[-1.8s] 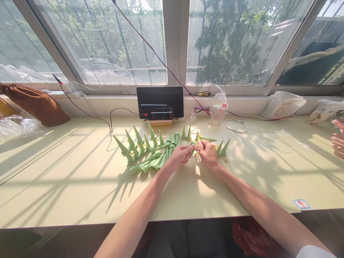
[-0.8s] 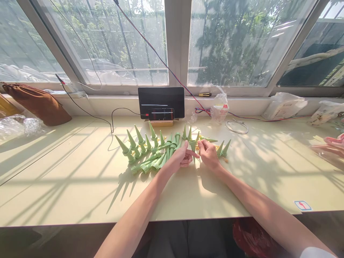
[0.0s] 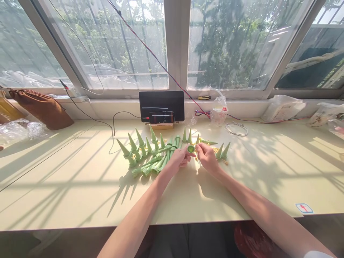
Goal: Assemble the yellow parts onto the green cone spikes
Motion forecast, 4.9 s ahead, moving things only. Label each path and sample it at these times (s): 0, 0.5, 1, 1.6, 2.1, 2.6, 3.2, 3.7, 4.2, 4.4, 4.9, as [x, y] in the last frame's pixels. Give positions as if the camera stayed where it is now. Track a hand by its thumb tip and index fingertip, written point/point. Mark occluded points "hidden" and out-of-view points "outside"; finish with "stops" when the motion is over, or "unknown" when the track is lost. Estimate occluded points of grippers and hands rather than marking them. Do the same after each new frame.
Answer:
left hand: [192, 142]/[194, 157] [192, 145]/[190, 152] [190, 141]/[192, 153] [194, 145]/[198, 153] [192, 142]/[199, 158] [191, 142]/[198, 159] [193, 144]/[188, 158] [194, 146]/[186, 156] [194, 148]/[189, 157] [194, 149]/[189, 157] [193, 149]/[187, 157]

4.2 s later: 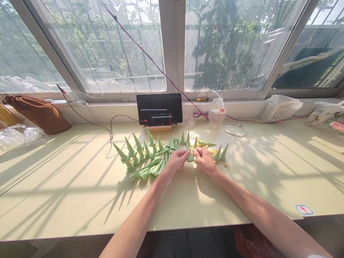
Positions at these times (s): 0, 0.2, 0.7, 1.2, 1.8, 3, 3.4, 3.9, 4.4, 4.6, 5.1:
green cone spike: [191, 156] [191, 155] [191, 156] [190, 157] [189, 154] [192, 152] [189, 153] [192, 157] [195, 163] [195, 164] [192, 152]
left hand: [193, 151]/[188, 160] [193, 151]/[188, 160] [192, 152]/[185, 160] [189, 154]/[182, 162] [191, 156]/[185, 161] [193, 152]/[193, 156] [188, 146]/[190, 152] [195, 154]/[194, 154] [199, 160]/[200, 160] [199, 160]/[200, 160] [187, 145]/[196, 163]

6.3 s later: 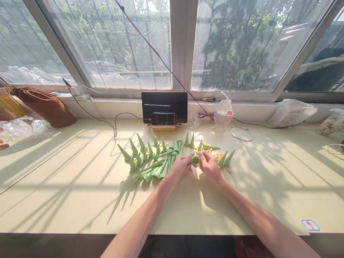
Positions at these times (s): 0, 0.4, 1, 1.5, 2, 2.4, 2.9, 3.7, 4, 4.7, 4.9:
green cone spike: [196, 160] [195, 159] [195, 160] [195, 156] [191, 153] [190, 154] stops
left hand: [196, 152]/[195, 166] [196, 153]/[188, 166] [197, 155]/[196, 163] [196, 157]/[192, 165] [193, 151]/[191, 158] [191, 150]/[187, 159] [191, 150]/[188, 161] [192, 151]/[192, 160] [193, 151]/[193, 160] [189, 149]/[191, 157] [190, 150]/[189, 159]
right hand: [199, 153]/[202, 162] [197, 153]/[200, 161] [196, 153]/[201, 162] [196, 153]/[202, 161] [195, 152]/[196, 155] [194, 157]/[192, 159] [194, 159]/[193, 164] [194, 158]/[197, 164] [195, 158]/[198, 162] [192, 160]/[192, 160] [192, 160]/[193, 163]

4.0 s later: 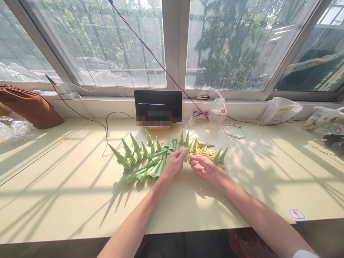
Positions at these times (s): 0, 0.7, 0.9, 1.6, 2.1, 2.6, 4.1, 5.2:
left hand: [188, 149]/[188, 159] [184, 148]/[186, 156] [185, 149]/[184, 158] [186, 149]/[186, 159] [188, 149]/[185, 159] [187, 148]/[185, 158] [185, 152]/[177, 159] [188, 149]/[186, 158]
right hand: [190, 157]/[193, 160] [187, 159]/[187, 159] [187, 159]/[188, 162] [187, 157]/[189, 163] [189, 156]/[191, 161] [188, 153]/[190, 161] [185, 162]/[189, 167] [188, 158]/[191, 163]

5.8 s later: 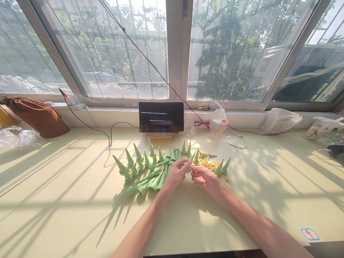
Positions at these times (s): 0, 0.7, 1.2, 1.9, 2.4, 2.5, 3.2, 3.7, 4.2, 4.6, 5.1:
green cone spike: [189, 166] [188, 162] [186, 166] [186, 164] [187, 165] [187, 165] [188, 165] [189, 162] [189, 162] [189, 162] [192, 159]
left hand: [192, 161]/[193, 166] [192, 162]/[191, 168] [188, 158]/[187, 167] [188, 158]/[187, 168] [190, 158]/[186, 169] [190, 158]/[186, 169] [192, 160]/[187, 170] [192, 162]/[185, 170] [192, 163]/[184, 171] [193, 162]/[184, 171] [191, 159]/[192, 164]
right hand: [192, 167]/[194, 174] [190, 163]/[193, 171] [189, 168]/[187, 166] [192, 167]/[189, 167] [193, 167]/[190, 169] [193, 167]/[191, 169] [192, 165]/[193, 170] [192, 163]/[194, 170] [192, 164]/[194, 171] [192, 164]/[195, 171] [196, 159]/[198, 165]

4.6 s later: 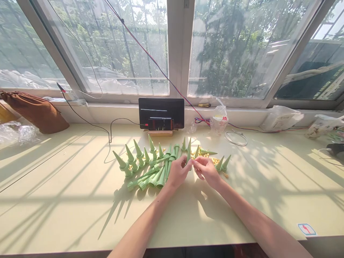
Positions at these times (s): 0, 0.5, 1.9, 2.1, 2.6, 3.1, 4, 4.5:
left hand: [192, 159]/[184, 168] [191, 156]/[192, 161] [191, 159]/[190, 168] [190, 159]/[190, 169] [191, 158]/[192, 166] [191, 160]/[191, 167] [190, 159]/[191, 168] [194, 160]/[195, 162]

